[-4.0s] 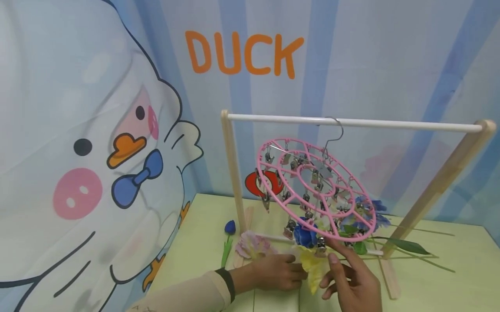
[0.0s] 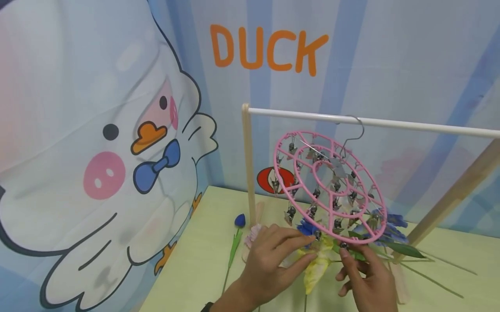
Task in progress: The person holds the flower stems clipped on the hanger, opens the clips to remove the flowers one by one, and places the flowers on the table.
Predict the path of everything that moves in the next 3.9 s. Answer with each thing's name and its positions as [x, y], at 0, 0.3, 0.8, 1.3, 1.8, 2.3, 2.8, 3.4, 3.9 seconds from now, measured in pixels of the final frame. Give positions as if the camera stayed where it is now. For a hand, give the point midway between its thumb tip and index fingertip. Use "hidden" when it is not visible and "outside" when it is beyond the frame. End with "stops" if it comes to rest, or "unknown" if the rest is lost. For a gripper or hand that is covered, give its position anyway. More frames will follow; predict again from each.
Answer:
yellow artificial flower: [316, 265] [316, 265] [318, 245] [316, 242] [315, 241] [313, 245] [315, 247] [314, 247] [314, 252]
left hand: [309, 242] [316, 247] [321, 257] [318, 255] [318, 256] [317, 257] [316, 261] [314, 261] [311, 264]
right hand: [336, 236] [331, 236] [325, 240] [322, 241] [321, 241] [317, 241] [320, 241] [324, 239] [324, 237]

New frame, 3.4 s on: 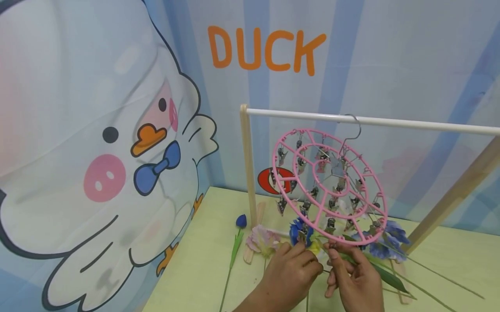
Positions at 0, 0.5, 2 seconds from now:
yellow artificial flower: [315, 247] [315, 252] [319, 263]
left hand: [314, 261] [312, 263] [325, 285]

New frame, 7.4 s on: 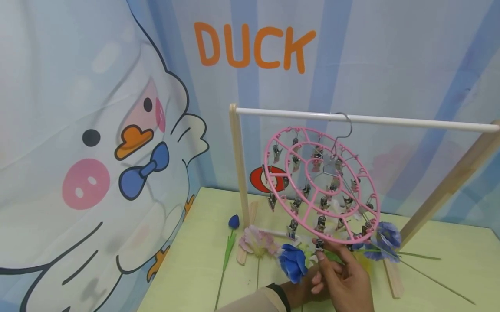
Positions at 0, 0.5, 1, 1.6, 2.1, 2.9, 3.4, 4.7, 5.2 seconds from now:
blue rose with green leaves: [292, 262] [292, 262] [292, 262] [292, 262] [292, 262] [292, 262] [263, 241] [253, 238] [249, 244]
right hand: [313, 238] [311, 238] [317, 238] [341, 247] [329, 243] [317, 241] [311, 240] [308, 243] [307, 243]

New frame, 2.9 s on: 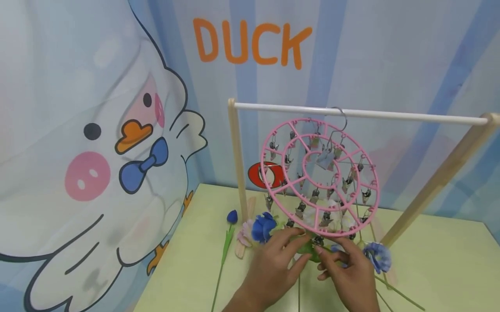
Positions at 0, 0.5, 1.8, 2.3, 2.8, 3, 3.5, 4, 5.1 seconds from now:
blue rose with green leaves: [264, 228] [260, 228] [255, 229] [252, 234] [251, 237] [252, 238] stops
left hand: [306, 239] [303, 236] [294, 235] [294, 240] [293, 241] [293, 241] [293, 242] [293, 243] [292, 249]
right hand: [313, 234] [307, 233] [305, 236] [304, 236] [302, 236] [302, 236] [302, 234] [302, 235] [306, 233]

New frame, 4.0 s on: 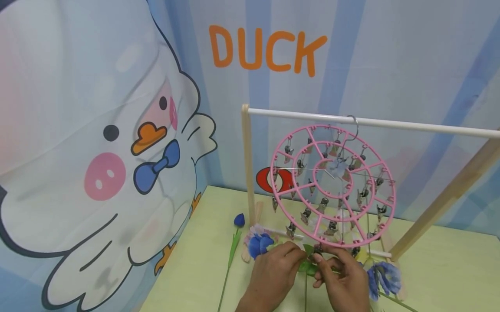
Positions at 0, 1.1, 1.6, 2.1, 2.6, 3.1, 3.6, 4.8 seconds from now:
blue rose with green leaves: [261, 245] [262, 246] [262, 247] [263, 247] [266, 251] [268, 255] [271, 258] [301, 258]
left hand: [301, 250] [300, 256] [300, 257] [301, 257] [304, 263] [307, 266] [308, 271] [308, 265]
right hand: [310, 242] [314, 240] [314, 242] [312, 253] [311, 259] [311, 266] [313, 274] [338, 282]

